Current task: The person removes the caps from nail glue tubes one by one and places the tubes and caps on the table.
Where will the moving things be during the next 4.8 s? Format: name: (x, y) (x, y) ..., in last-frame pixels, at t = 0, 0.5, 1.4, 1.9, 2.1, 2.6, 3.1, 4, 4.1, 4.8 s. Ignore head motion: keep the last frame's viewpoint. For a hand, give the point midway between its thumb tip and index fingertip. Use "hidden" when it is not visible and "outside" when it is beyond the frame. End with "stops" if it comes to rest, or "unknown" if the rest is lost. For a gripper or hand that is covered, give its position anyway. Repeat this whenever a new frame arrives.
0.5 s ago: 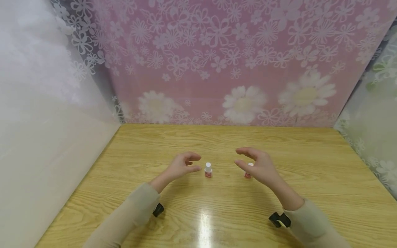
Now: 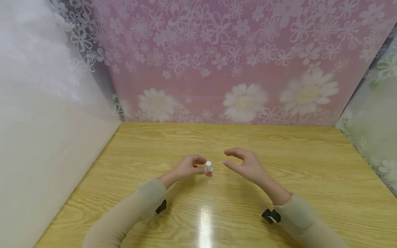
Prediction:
right hand: (227, 157) (217, 158) (213, 160) (214, 162) (214, 163) (214, 164) (214, 163) (216, 162) (216, 163) (215, 160)

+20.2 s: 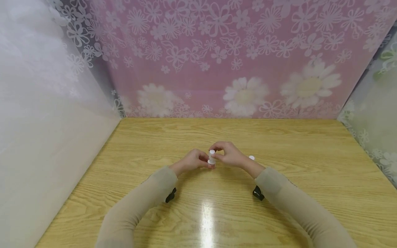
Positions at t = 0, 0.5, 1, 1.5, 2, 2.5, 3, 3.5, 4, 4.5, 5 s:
white glue cap with brush: (212, 153) (213, 150) (214, 149) (215, 148) (214, 147) (214, 147) (214, 147) (216, 145) (220, 143) stops
right hand: (214, 153) (215, 151) (216, 149) (217, 148) (216, 147) (217, 147) (217, 147) (219, 145) (223, 141) (224, 139) (227, 139)

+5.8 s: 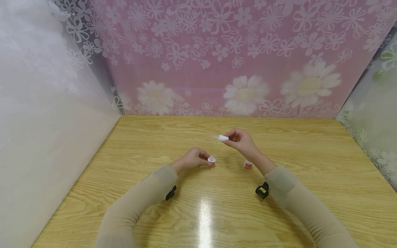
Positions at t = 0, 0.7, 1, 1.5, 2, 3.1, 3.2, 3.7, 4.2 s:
white glue cap with brush: (223, 138) (224, 138) (225, 137) (225, 137) (224, 137) (220, 154) (220, 155) (222, 159) (222, 161)
right hand: (228, 139) (230, 140) (229, 138) (228, 137) (227, 138) (223, 155) (223, 157) (226, 161) (225, 163)

